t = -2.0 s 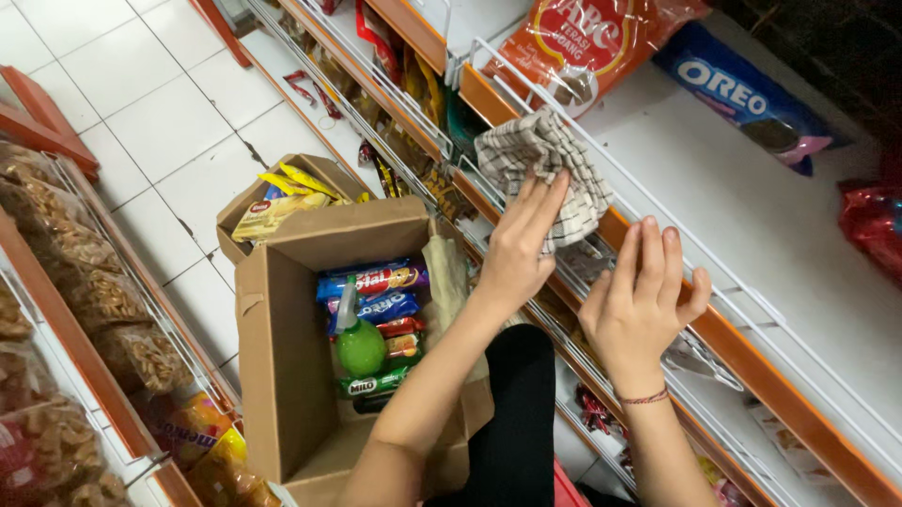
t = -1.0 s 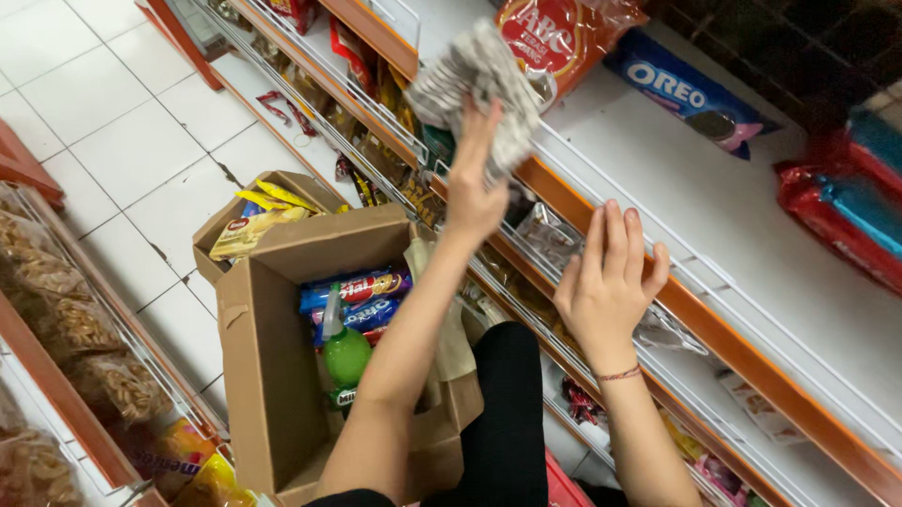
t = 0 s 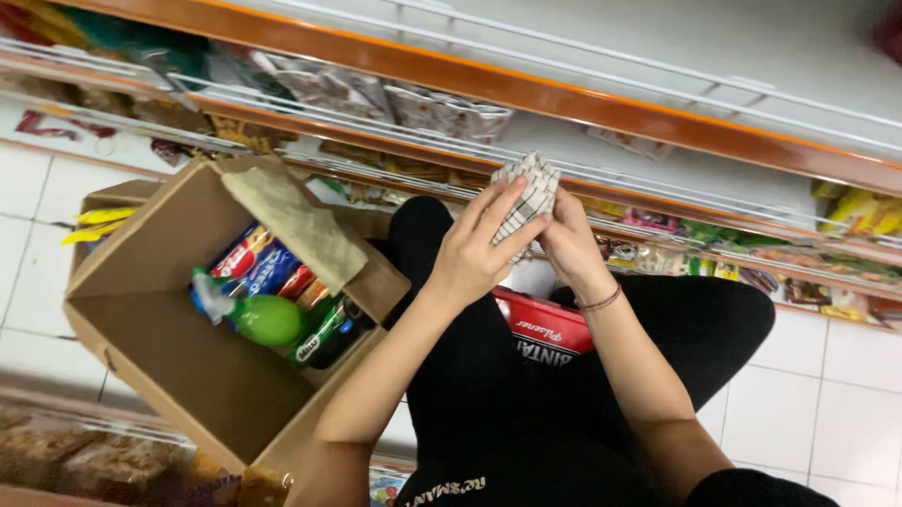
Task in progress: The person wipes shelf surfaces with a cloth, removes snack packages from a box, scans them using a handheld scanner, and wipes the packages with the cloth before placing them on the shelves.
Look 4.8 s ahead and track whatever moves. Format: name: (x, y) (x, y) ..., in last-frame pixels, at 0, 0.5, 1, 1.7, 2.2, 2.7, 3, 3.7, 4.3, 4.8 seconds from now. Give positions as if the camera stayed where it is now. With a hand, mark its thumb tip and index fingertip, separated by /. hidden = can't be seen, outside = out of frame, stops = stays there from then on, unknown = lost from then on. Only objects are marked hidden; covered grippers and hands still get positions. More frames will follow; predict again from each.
black and white checkered cloth: (524, 200) (657, 203) (891, 225) (701, 202) (714, 216) (823, 237) (869, 245) (638, 185) (413, 136) (293, 106)
left hand: (517, 237)/(549, 213) (654, 222)/(692, 217) (870, 247)/outside (682, 238)/(722, 210) (695, 253)/(731, 208) (804, 256)/(837, 231) (877, 266)/(898, 244) (636, 202)/(653, 175) (411, 152)/(410, 122) (289, 115)/(277, 91)
right hand: (529, 209)/(523, 179) (729, 279)/(728, 261) (844, 305)/(848, 291) (776, 261)/(810, 224) (780, 266)/(809, 231) (846, 294)/(866, 270) (884, 308)/outside (724, 225)/(729, 203) (537, 192)/(525, 178) (451, 167)/(434, 155)

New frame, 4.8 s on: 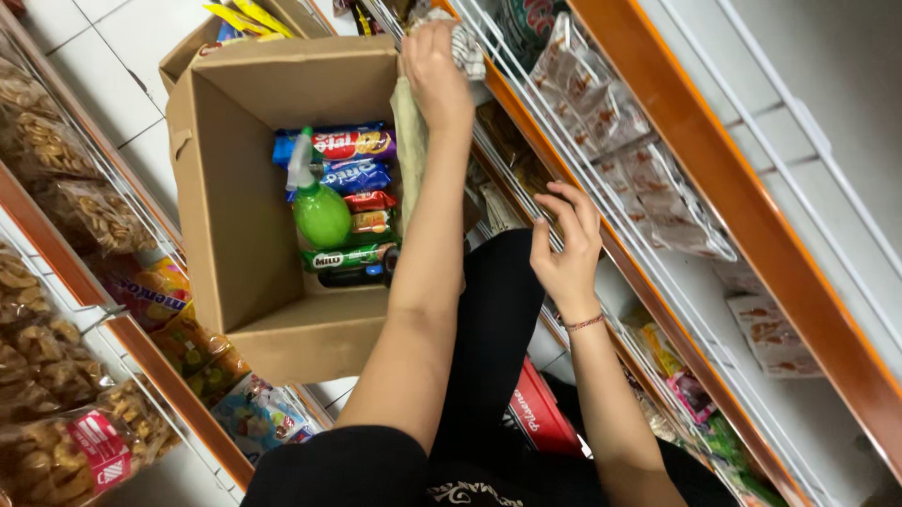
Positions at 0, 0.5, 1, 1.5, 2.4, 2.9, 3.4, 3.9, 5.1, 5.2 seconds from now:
black and white checkered cloth: (451, 45) (453, 48) (442, 10) (490, 62) (688, 356) (757, 429) outside outside (340, 244) (351, 254)
left hand: (441, 50)/(449, 20) (446, 72)/(412, 53) (462, 28)/outside (511, 89)/(476, 55) (644, 360)/(695, 388) (680, 411)/(706, 420) outside outside (356, 258)/(352, 214) (366, 261)/(376, 223)
right hand: (544, 218)/(541, 197) (538, 199)/(533, 178) (540, 195)/(535, 175) (586, 252)/(585, 233) (760, 482)/(777, 476) outside outside outside (414, 289)/(416, 240) (429, 253)/(441, 212)

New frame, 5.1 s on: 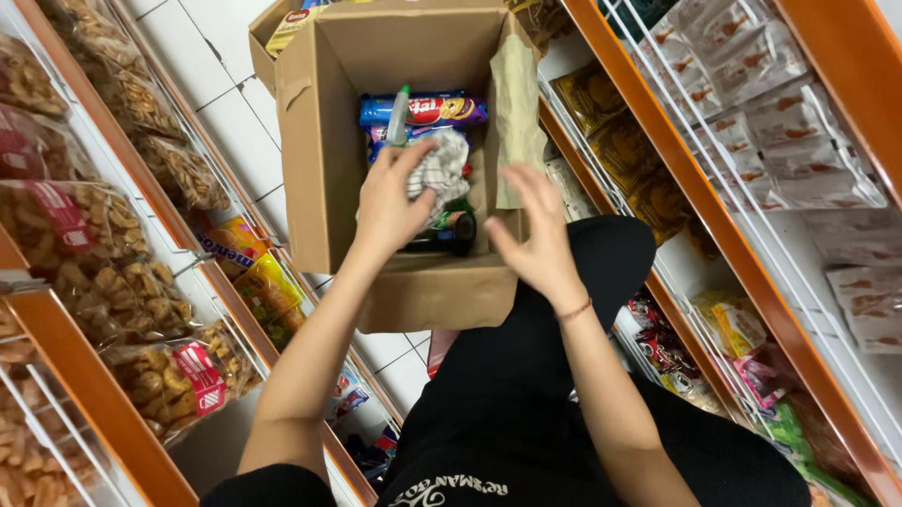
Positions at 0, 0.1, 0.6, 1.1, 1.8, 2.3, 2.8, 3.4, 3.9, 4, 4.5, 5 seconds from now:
black and white checkered cloth: (438, 166) (430, 189) (429, 224) stops
pale yellow cloth: (517, 115) (517, 115) (517, 115) (510, 119) (520, 190) (421, 170) (368, 164) (369, 158) (375, 143) (407, 124) (692, 175) (658, 364)
blue Slai O'lai biscuit pack: (423, 110) (423, 110) (423, 110) (423, 110) (423, 110) (423, 110) (415, 124) (450, 160) (497, 166) (503, 180) (607, 266) (861, 274)
left hand: (431, 194)/(434, 148) (430, 204)/(444, 168) (500, 142)/(498, 142) (518, 129)/(524, 116) (495, 192)/(478, 112) (394, 159)/(415, 153) (369, 173)/(367, 155) (367, 163)/(376, 149) (389, 163)/(394, 146) (443, 161)/(446, 137) (652, 241)/(663, 164) (601, 382)/(653, 351)
right hand: (492, 225)/(504, 173) (506, 193)/(526, 152) (511, 198)/(521, 184) (537, 181)/(546, 160) (508, 191)/(501, 180) (427, 69)/(423, 57) (445, 145)/(446, 120) (429, 169)/(453, 160) (517, 196)/(498, 154) (526, 235)/(505, 175) (625, 277)/(623, 229) (862, 337)/(798, 277)

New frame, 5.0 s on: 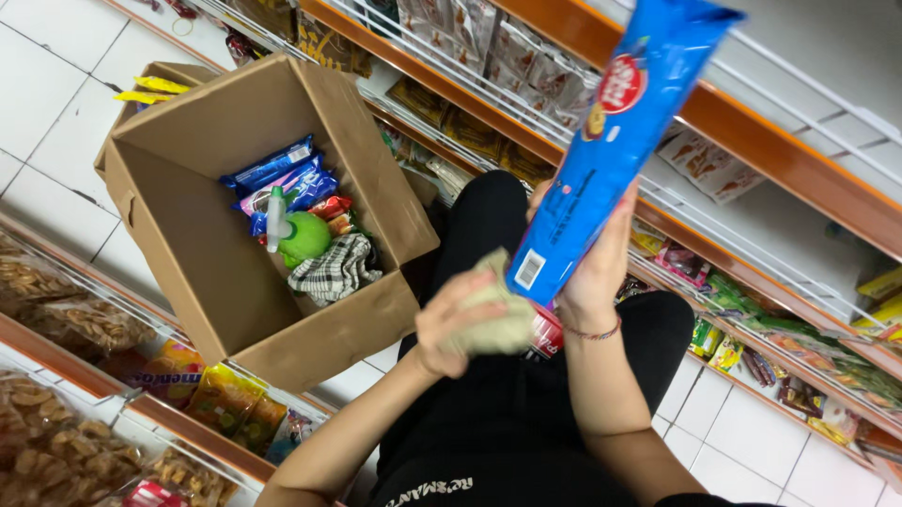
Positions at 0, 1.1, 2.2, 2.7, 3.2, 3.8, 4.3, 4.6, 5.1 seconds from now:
black and white checkered cloth: (335, 269) (335, 269) (335, 269) (335, 269) (335, 280) (314, 268) (288, 224) (347, 219) (350, 202)
pale yellow cloth: (489, 313) (481, 245) (240, 206) (231, 197) stops
blue Slai O'lai biscuit pack: (613, 148) (528, 146) (378, 205) (381, 202) (381, 206) (380, 211) (342, 198) (371, 179) (373, 180)
green spray bottle: (299, 237) (299, 237) (299, 237) (293, 225) (326, 215) stops
left hand: (462, 353)/(501, 300) (483, 323)/(514, 265) (289, 177)/(269, 171) (288, 225)/(269, 194) (339, 255)/(330, 242) (308, 250)/(306, 238) (339, 231)/(304, 204) (380, 253)/(354, 208) (397, 249)/(365, 190)
right hand: (634, 201)/(574, 175) (568, 191)/(515, 161) (378, 211)/(365, 203) (383, 208)/(371, 201) (381, 213)/(370, 207) (386, 210)/(370, 208) (351, 221)/(348, 167) (394, 197)/(381, 172) (402, 191)/(377, 172)

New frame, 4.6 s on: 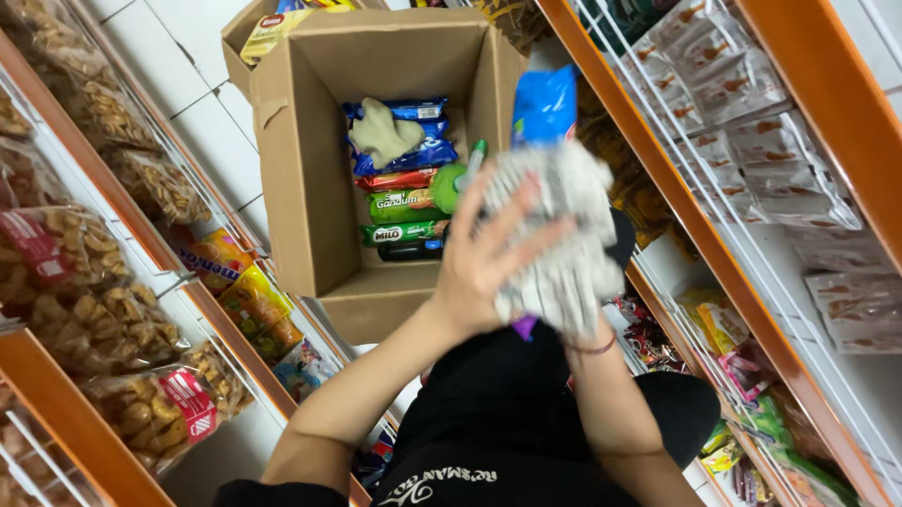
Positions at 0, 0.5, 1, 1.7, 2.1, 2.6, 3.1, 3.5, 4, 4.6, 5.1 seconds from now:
black and white checkered cloth: (554, 237) (569, 222) (461, 288) (454, 144) (418, 144) (378, 165) (374, 186) stops
blue Slai O'lai biscuit pack: (540, 183) (544, 186) (578, 179) (494, 249) (484, 244) (514, 224) (521, 216) (527, 224) (561, 232) (685, 301) (701, 341)
black handheld barcode scanner: (411, 251) (411, 251) (411, 251) (411, 251) (411, 251) (411, 251) (429, 231) (439, 228) (473, 201) (655, 422) (693, 485)
left hand: (548, 275)/(558, 226) (571, 281)/(579, 213) (530, 330)/(472, 245) (484, 235)/(474, 159) (466, 198)/(448, 148) (405, 167)/(393, 137) (429, 245)/(441, 227) (430, 245)/(436, 227) (446, 257)/(448, 218) (593, 429)/(611, 403) (601, 464)/(614, 439)
right hand: (565, 216)/(548, 179) (578, 215)/(548, 179) (582, 230)/(554, 170) (495, 262)/(475, 249) (493, 218)/(463, 222) (540, 227)/(504, 221) (547, 222)/(517, 209) (553, 230)/(523, 215) (591, 266)/(550, 236) (704, 342)/(689, 284) (714, 383)/(714, 327)

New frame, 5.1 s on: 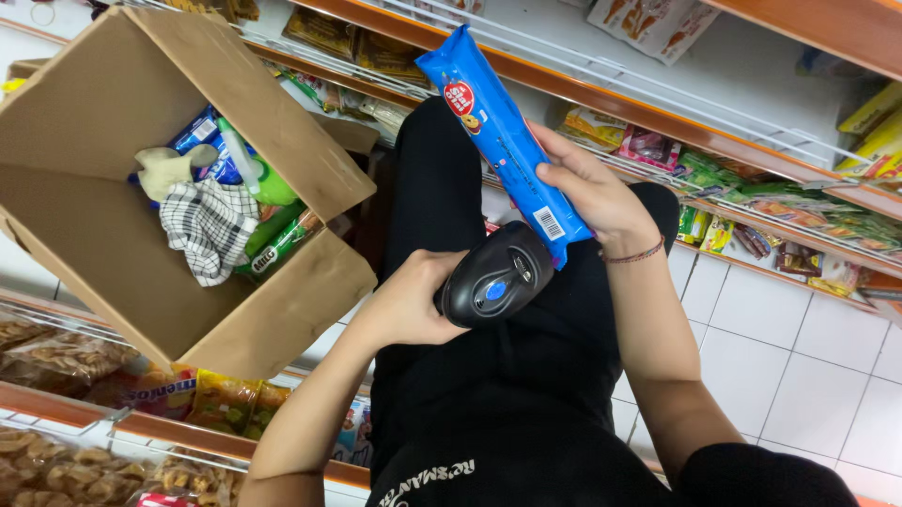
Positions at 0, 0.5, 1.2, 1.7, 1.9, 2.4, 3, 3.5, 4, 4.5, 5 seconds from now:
blue Slai O'lai biscuit pack: (503, 145) (495, 179) (417, 121) outside outside outside outside outside hidden hidden hidden
black handheld barcode scanner: (496, 276) (400, 212) hidden hidden hidden hidden hidden outside outside (28, 209) (34, 202)
blue Oreo biscuit pack: (220, 166) (220, 166) (220, 166) (220, 166) (220, 166) (220, 166) (220, 166) (220, 166) (220, 166) (220, 166) (187, 186)
left hand: (477, 317)/(479, 286) (430, 274)/(434, 167) (305, 208)/(232, 71) outside outside outside outside (109, 102)/(81, 84) (165, 182)/(167, 183) (179, 199)/(180, 199) (182, 200)/(178, 197)
right hand: (536, 173)/(516, 124) (527, 234)/(518, 171) (518, 199)/(550, 132) outside outside outside outside outside (147, 141)/(128, 132) (244, 172)/(240, 163) (217, 187)/(205, 157)

